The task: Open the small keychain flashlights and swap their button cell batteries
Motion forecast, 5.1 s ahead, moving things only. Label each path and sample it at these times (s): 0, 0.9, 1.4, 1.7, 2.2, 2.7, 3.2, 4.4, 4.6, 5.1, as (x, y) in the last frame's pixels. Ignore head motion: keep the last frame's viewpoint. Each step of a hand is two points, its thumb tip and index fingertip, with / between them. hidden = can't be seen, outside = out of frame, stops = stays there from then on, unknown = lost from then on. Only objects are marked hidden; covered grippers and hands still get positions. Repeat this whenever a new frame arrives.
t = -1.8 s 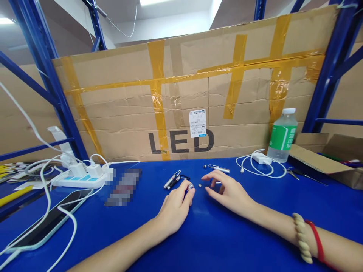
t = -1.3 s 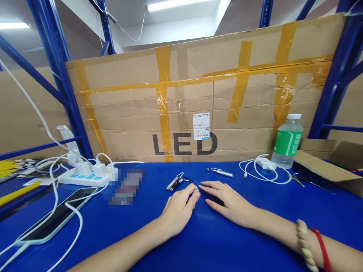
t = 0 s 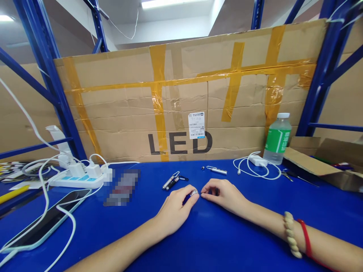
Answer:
blue keychain flashlight body: (193, 193) (196, 195) (196, 197) (190, 189) (187, 185) (187, 185) (187, 185) (188, 185) (184, 184) (170, 179)
silver keychain flashlight body: (220, 172) (220, 172) (220, 172) (220, 172) (220, 172) (220, 172) (217, 169) (208, 174) stops
left hand: (197, 193)/(198, 200) (198, 195)/(197, 206) (198, 197)/(202, 204) (195, 189)/(197, 197) (191, 185)/(194, 193) (192, 185)/(194, 193) (192, 185)/(194, 193) (193, 185)/(194, 193) (189, 182)/(190, 191) (175, 174)/(177, 180)
right hand: (202, 193)/(202, 194) (201, 195)/(199, 197) (200, 197)/(203, 204) (203, 199)/(195, 195) (211, 183)/(212, 174) (214, 184)/(218, 180) (214, 181)/(214, 169) (207, 191)/(203, 186) (202, 209)/(195, 210) (206, 219)/(196, 212)

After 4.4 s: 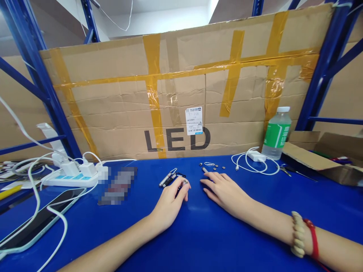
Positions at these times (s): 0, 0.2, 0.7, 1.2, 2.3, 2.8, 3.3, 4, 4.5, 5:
blue keychain flashlight body: (184, 183) (181, 182) (166, 178) (175, 187) (177, 185) (174, 184) (179, 187) (185, 192) (189, 193) (193, 204)
small flashlight end cap: hidden hidden (181, 188) (182, 190) (191, 197) (191, 196) (195, 200) (196, 189) (197, 192) (201, 204)
left hand: (189, 182)/(191, 191) (185, 180)/(187, 189) (171, 172)/(173, 177) (179, 189)/(181, 187) (186, 186)/(183, 188) (183, 178)/(182, 187) (181, 176)/(184, 187) (196, 193)/(197, 194) (196, 195)/(200, 197) (198, 204)/(201, 210)
right hand: (204, 188)/(201, 183) (199, 208)/(191, 208) (202, 218)/(192, 210) (201, 212)/(193, 211) (198, 204)/(186, 195) (198, 204)/(187, 195) (198, 201)/(192, 200) (201, 188)/(198, 189) (200, 192)/(200, 194) (199, 205)/(203, 209)

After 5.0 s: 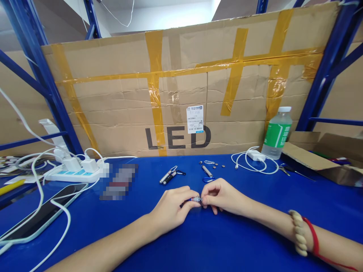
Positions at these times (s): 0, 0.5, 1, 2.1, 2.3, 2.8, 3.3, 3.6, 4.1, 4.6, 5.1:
blue keychain flashlight body: (193, 200) (193, 197) (192, 191) (193, 194) (193, 194) (193, 195) (192, 192) (195, 198) (193, 196) stops
small flashlight end cap: (201, 200) (199, 197) (198, 191) (198, 193) (198, 194) (198, 194) (200, 189) (201, 196) stops
left hand: (198, 200)/(200, 206) (196, 197)/(199, 204) (194, 192)/(201, 193) (194, 195)/(193, 197) (193, 196)/(192, 197) (194, 196)/(193, 197) (194, 194)/(197, 192) (194, 198)/(198, 199) (194, 196)/(197, 201) (194, 195)/(202, 194) (194, 195)/(202, 193)
right hand: (199, 201)/(203, 205) (195, 199)/(206, 212) (197, 189)/(202, 202) (198, 194)/(201, 196) (198, 194)/(203, 198) (198, 193)/(202, 198) (200, 190)/(203, 194) (199, 199)/(205, 199) (196, 198)/(207, 200) (196, 197)/(206, 199) (196, 195)/(206, 199)

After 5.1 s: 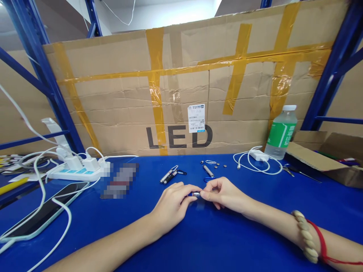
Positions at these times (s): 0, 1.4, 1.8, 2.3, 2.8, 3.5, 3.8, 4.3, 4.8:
left hand: (195, 195)/(202, 193) (194, 193)/(200, 198) (195, 198)/(200, 201) (195, 200)/(196, 203) (195, 198)/(196, 202) (197, 195)/(203, 195) (194, 190)/(199, 195) (194, 194)/(197, 202) (195, 196)/(197, 204)
right hand: (196, 195)/(207, 199) (202, 190)/(200, 192) (205, 196)/(205, 200) (199, 197)/(206, 201) (196, 200)/(207, 202) (196, 193)/(209, 199) (198, 188)/(200, 183) (201, 192)/(201, 192) (200, 194)/(202, 195)

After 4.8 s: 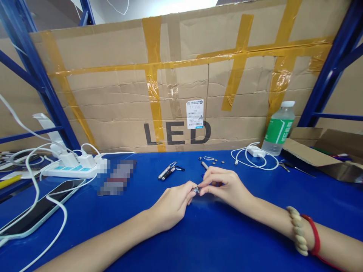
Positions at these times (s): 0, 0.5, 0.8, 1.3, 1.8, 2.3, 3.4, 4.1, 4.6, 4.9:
small flashlight end cap: (198, 190) (199, 193) (197, 192) (197, 192) (197, 191) (197, 192) (196, 186) (199, 196) stops
right hand: (199, 190)/(200, 190) (196, 193)/(200, 192) (196, 192)/(200, 193) (194, 193)/(201, 192) (195, 191)/(203, 194) (193, 194)/(205, 196) (200, 187)/(196, 183) (200, 192)/(202, 201) (200, 195)/(205, 202) (198, 198)/(208, 202)

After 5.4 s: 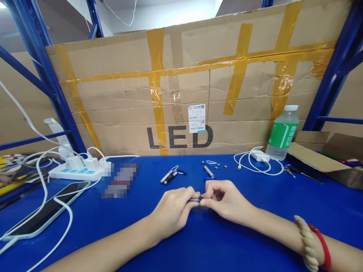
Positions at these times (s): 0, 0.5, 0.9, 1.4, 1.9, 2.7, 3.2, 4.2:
blue keychain flashlight body: (195, 199) (194, 196) (193, 196) (191, 195) (190, 196) (190, 193) (190, 191) (184, 186)
small flashlight end cap: (201, 199) (200, 196) (199, 196) (196, 194) (195, 196) (195, 194) (194, 192) (188, 183)
left hand: (195, 199)/(195, 205) (196, 198)/(200, 197) (195, 197)/(198, 198) (192, 196)/(194, 198) (191, 197)/(195, 200) (192, 193)/(197, 186) (190, 191)/(196, 194) (186, 188)/(192, 193)
right hand: (197, 202)/(210, 204) (196, 199)/(207, 200) (195, 198)/(207, 199) (191, 199)/(205, 198) (190, 199)/(205, 199) (191, 196)/(201, 199) (190, 195)/(200, 198) (194, 183)/(187, 182)

